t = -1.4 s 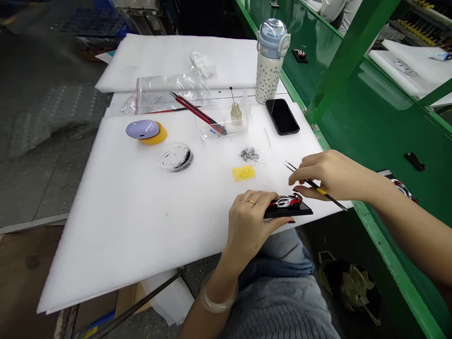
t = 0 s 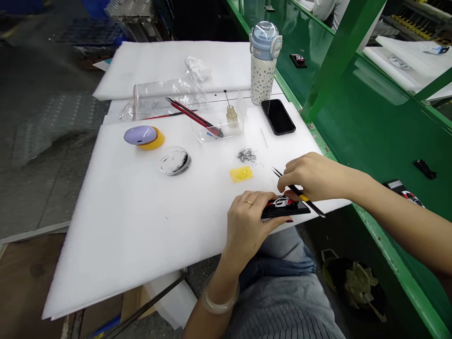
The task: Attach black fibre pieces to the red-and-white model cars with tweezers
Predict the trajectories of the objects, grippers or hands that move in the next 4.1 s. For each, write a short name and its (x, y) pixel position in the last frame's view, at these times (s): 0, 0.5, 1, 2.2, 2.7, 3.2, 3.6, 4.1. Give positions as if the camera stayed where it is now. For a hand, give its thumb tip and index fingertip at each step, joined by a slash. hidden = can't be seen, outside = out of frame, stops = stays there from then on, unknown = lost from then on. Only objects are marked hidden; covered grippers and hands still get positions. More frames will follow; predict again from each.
black tweezers with yellow band: (300, 194) (320, 176) (325, 192) outside outside outside (320, 253) (243, 101)
red-and-white model car on black base: (282, 205) (283, 204) (287, 198) (366, 175) stops
red-and-white model car on black base: (406, 195) (406, 195) (406, 195) (406, 195) (431, 239) outside (276, 232) (246, 238)
left hand: (293, 216)/(275, 201) (293, 215)/(273, 198) (288, 217)/(260, 186) (277, 216)/(271, 208) (273, 220)/(269, 213) (278, 220)/(274, 213) (263, 239)/(273, 242) (219, 238)/(228, 245)
right hand: (290, 190)/(283, 194) (291, 177)/(291, 184) (298, 196)/(311, 187) outside outside outside (283, 255)/(309, 253) (229, 90)/(232, 96)

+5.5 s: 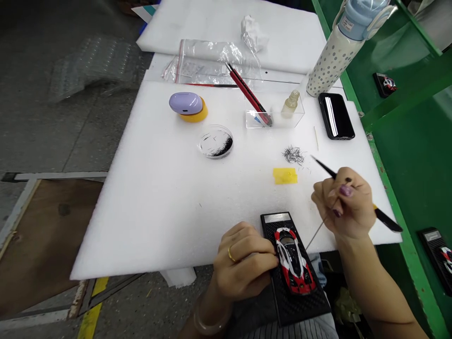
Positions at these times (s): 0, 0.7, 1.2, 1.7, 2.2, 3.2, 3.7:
black tweezers with yellow band: (357, 195) (332, 94) (402, 121) (283, 169) (225, 168) (336, 180) (334, 182)
red-and-white model car on black base: (294, 265) (290, 265) (282, 265) (282, 263) (285, 262) (285, 264) (283, 266)
thin glue needle with black tip: (321, 226) (304, 88) (303, 84) stops
left hand: (273, 255)/(276, 262) (269, 265)/(277, 270) (262, 263)/(269, 270) (265, 266)/(272, 271) (265, 262)/(269, 272) (270, 265)/(272, 269) (272, 265)/(270, 268)
right hand: (337, 184)/(343, 206) (307, 67)/(312, 82) outside/(362, 101) (234, 189)/(234, 189) (203, 185)/(210, 185) (308, 177)/(320, 178) (303, 179)/(315, 179)

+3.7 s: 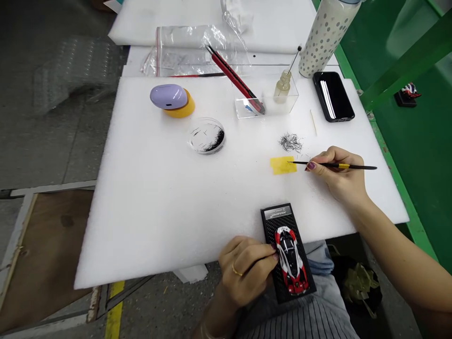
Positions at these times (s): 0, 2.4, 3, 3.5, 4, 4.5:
black tweezers with yellow band: (335, 166) (337, 215) (337, 215) (337, 215) (389, 213) (390, 235)
red-and-white model car on black base: (289, 256) (298, 247) (298, 247) (298, 247) (320, 237) (341, 228)
left hand: (277, 257)/(276, 259) (273, 235)/(274, 239) (279, 235)/(278, 239) (279, 235)/(278, 239) unknown
right hand: (302, 166)/(314, 166) (328, 219)/(333, 225) (325, 218)/(334, 227) (326, 219)/(335, 226) (382, 202)/(368, 206) (350, 231)/(364, 228)

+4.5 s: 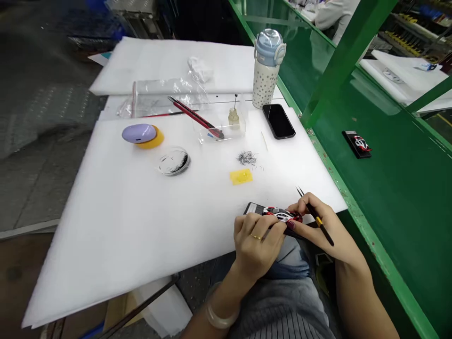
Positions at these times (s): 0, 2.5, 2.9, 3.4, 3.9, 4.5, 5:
black tweezers with yellow band: (316, 217) (418, 166) (291, 219) (245, 109) (277, 161) (274, 168) (274, 170)
red-and-white model car on black base: (278, 218) (373, 196) stops
red-and-white model car on black base: (357, 143) (389, 148) (264, 220) (250, 226) (253, 234) stops
thin glue needle with black tip: (235, 102) (235, 102) (235, 102) (243, 138) (255, 190) (254, 194) (255, 195)
left hand: (282, 219)/(285, 226) (263, 220)/(265, 221) (254, 227)/(261, 228) (227, 231)/(235, 237) (229, 233)/(237, 239) stops
right hand: (288, 220)/(302, 216) (389, 161)/(410, 162) (273, 234)/(283, 218) (235, 94)/(239, 104) (247, 163)/(267, 171) (244, 172)/(261, 179) (245, 172)/(262, 180)

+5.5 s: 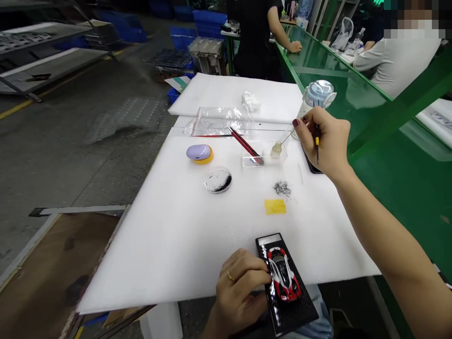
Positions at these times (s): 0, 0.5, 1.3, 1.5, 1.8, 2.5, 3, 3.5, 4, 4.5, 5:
black tweezers with yellow band: (317, 143) (361, 176) (329, 218) (374, 180) (308, 143) (308, 173) (305, 178) (310, 179) (307, 176) (307, 176) (311, 180)
thin glue needle with black tip: (289, 136) (292, 172) (298, 237) (293, 189) (286, 137) (283, 139) stops
right hand: (294, 121)/(306, 134) (316, 151)/(332, 170) (304, 206)/(317, 221) (337, 150)/(342, 169) (288, 121)/(298, 134) (293, 178)/(294, 183) (288, 181)/(294, 185) (291, 182)/(298, 186) (288, 180)/(297, 183) (288, 180)/(298, 180) (291, 182)/(303, 184)

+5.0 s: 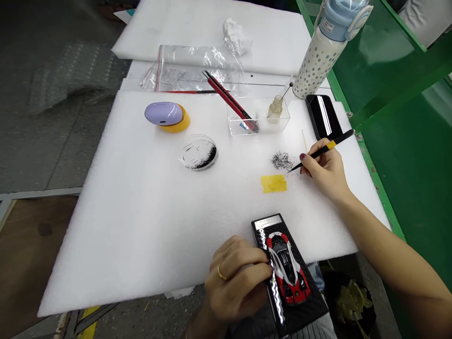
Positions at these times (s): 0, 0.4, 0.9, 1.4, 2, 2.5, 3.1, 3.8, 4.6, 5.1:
black tweezers with yellow band: (321, 151) (316, 150) (323, 160) (322, 177) (326, 238) (327, 240) (326, 240) (325, 240) (331, 239) (382, 267)
red-and-white model car on black base: (288, 270) (288, 270) (288, 270) (287, 269) (286, 267) (286, 267) (286, 267) (286, 268) (288, 267) (322, 246)
left hand: (274, 273)/(271, 272) (278, 278)/(270, 271) (278, 276)/(271, 270) (275, 281)/(270, 269) (269, 271)/(268, 267) (270, 268)/(267, 265) (270, 268)/(267, 265) (270, 269)/(268, 266) (274, 270)/(270, 265) (326, 251)/(323, 264)
right hand: (295, 154)/(310, 155) (293, 156)/(306, 157) (299, 161)/(312, 166) (296, 179)/(313, 181) (328, 237)/(331, 244) (320, 239)/(328, 247) (317, 241)/(324, 247) (315, 242)/(325, 247) (335, 241)/(336, 242) (347, 263)/(357, 253)

